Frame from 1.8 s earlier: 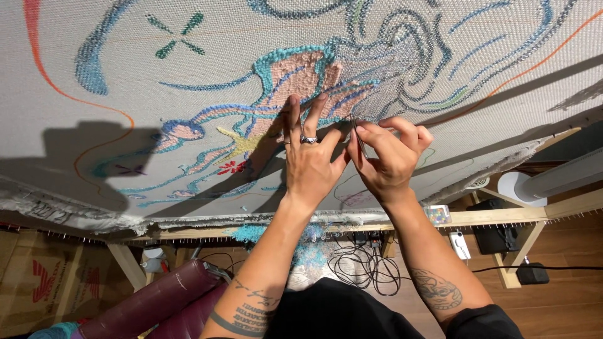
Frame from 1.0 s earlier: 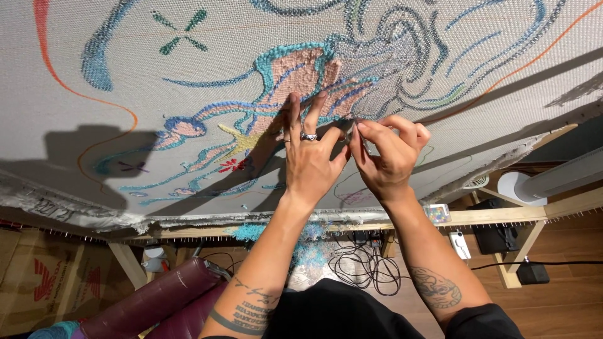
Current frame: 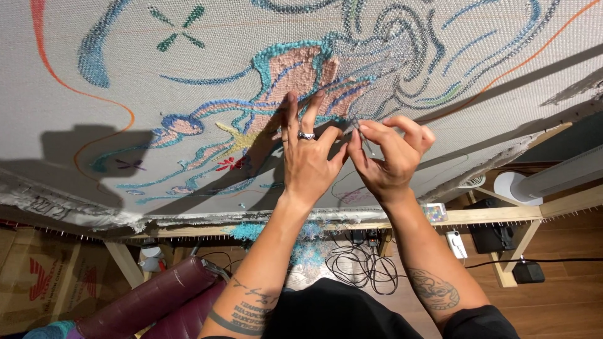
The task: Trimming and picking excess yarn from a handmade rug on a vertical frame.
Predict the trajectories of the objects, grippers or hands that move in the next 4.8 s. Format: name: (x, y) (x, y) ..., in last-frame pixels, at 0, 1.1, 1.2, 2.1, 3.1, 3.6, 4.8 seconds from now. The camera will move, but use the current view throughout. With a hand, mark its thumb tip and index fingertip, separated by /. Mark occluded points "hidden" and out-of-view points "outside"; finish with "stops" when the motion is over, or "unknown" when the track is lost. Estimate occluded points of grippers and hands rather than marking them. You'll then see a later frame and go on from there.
metal tweezers: (365, 140) (369, 140) (378, 140) (380, 144) (428, 121) (407, 151) (374, 141)
left hand: (346, 142)/(339, 136) (350, 142)/(341, 138) (351, 142)/(341, 138) (354, 141)/(343, 139) (381, 176)/(382, 164) (332, 160)/(330, 157) (349, 143)/(355, 110)
right hand: (354, 127)/(358, 127) (360, 128)/(361, 131) (370, 129)/(371, 132) (368, 134)/(373, 135) (420, 111)/(427, 105) (394, 142)/(399, 144) (365, 137)/(370, 138)

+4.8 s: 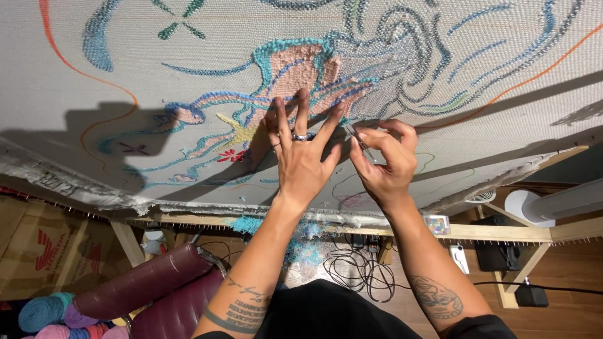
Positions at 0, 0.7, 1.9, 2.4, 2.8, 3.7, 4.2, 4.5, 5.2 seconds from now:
metal tweezers: (361, 142) (358, 144) (356, 155) (351, 156) (351, 140) (351, 138) (348, 137) (350, 145) (355, 143)
right hand: (353, 137)/(357, 139) (350, 136)/(353, 139) (346, 144)/(349, 148) (337, 144)/(341, 149) (343, 130)/(345, 136) (343, 128)/(346, 133) (340, 128)/(345, 134) (336, 133)/(340, 142) (343, 130)/(346, 137)

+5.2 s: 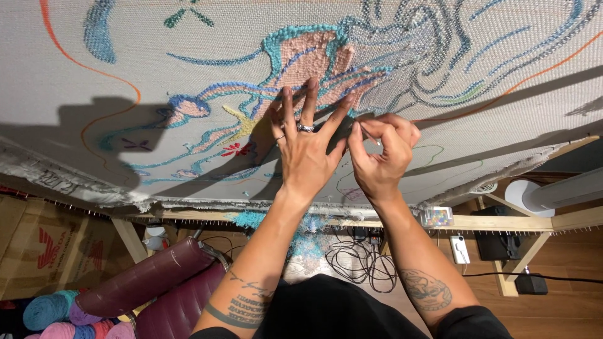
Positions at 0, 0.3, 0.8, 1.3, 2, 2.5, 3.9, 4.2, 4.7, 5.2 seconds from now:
metal tweezers: (368, 135) (374, 140) (370, 142) (360, 130) (360, 135) (379, 157) (392, 160) (405, 162) (405, 158) (404, 157)
tuft of teal yarn: hidden hidden hidden hidden hidden (370, 134) (384, 140) (390, 145) (399, 144) (393, 136)
left hand: (345, 138)/(354, 100) (345, 139)/(355, 100) (343, 141)/(353, 103) (343, 140)/(353, 102) (343, 141)/(353, 103) (354, 129)/(347, 115) (361, 136)/(358, 135) (361, 142)/(358, 140) (370, 134)/(355, 128) (358, 120)/(357, 122)
right hand: (355, 122)/(359, 129) (357, 129)/(363, 133) (355, 128)/(358, 133) (352, 121)/(356, 127) (350, 123)/(353, 130) (367, 144)/(373, 147) (383, 146)/(387, 146) (395, 147)/(401, 147) (395, 147)/(404, 149) (392, 141)/(401, 141)

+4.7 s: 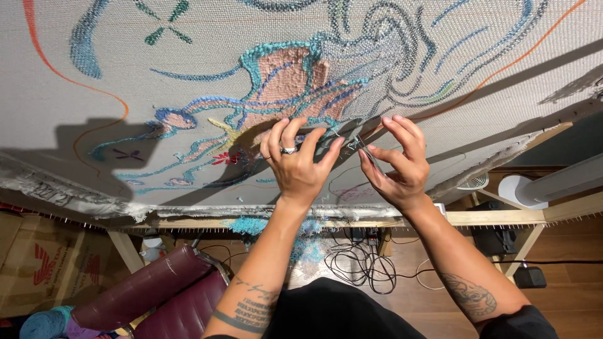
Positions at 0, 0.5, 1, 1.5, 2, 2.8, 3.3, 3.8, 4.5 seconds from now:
metal tweezers: (370, 158) (369, 157) (345, 160) (334, 143) (334, 163) (333, 159) (329, 153) (330, 146) (333, 146)
tuft of teal yarn: (350, 145) (350, 137) (323, 141) (317, 141) (310, 140) stops
left hand: (339, 137)/(324, 132) (328, 124)/(326, 126) (314, 149)/(307, 149) (318, 142)/(319, 118) (315, 144)/(320, 112) stops
right hand: (361, 148)/(369, 149) (357, 142)/(366, 142) (332, 147)/(340, 145) (327, 134)/(329, 130) (327, 151)/(326, 147) (326, 143)/(327, 141) (322, 139)/(323, 139) (321, 132)/(324, 132) (322, 135)/(326, 134)

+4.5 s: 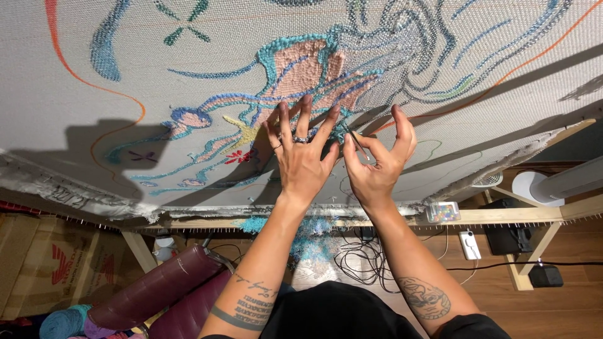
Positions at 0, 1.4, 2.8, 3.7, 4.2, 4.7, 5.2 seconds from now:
metal tweezers: (358, 144) (361, 146) (388, 158) (373, 155) (412, 137) (438, 143) (435, 145)
tuft of teal yarn: (339, 135) (339, 135) (365, 135) (355, 138) (355, 147) (364, 153) hidden
left hand: (337, 142)/(341, 111) (338, 138)/(341, 112) (348, 128)/(343, 131) (348, 149)/(349, 146) (354, 163)/(345, 161) (364, 164)/(362, 164) (364, 136)/(356, 143)
right hand: (347, 133)/(352, 133) (351, 135)/(355, 133) (374, 144)/(380, 141) (356, 154)/(359, 147) (428, 138)/(422, 133) (451, 141)/(441, 134) (427, 145)/(435, 135)

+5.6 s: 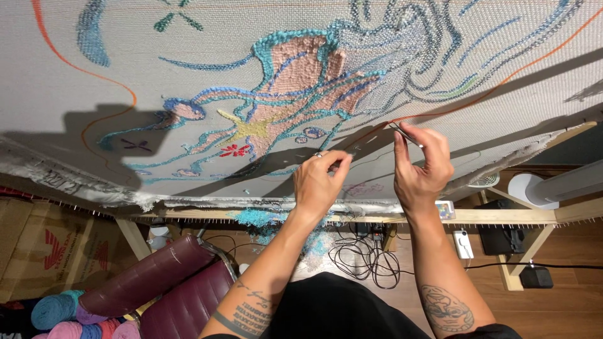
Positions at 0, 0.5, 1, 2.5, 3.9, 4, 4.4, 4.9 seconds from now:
metal tweezers: (407, 136) (364, 154) (341, 139) (341, 141) (346, 144) (341, 142) (340, 142) (348, 146)
left hand: (347, 160)/(346, 162) (333, 156)/(327, 157) (332, 131)/(331, 99) (332, 132)/(333, 95) (329, 134)/(332, 95) (329, 133)/(333, 96) (329, 134)/(331, 95) (325, 140)/(325, 133)
right hand: (396, 131)/(403, 126) (352, 142)/(356, 141) (335, 133)/(337, 130) (332, 128)/(335, 132) (336, 130)/(340, 136) (332, 129)/(336, 133) (330, 133)/(333, 136) (335, 139)/(339, 139)

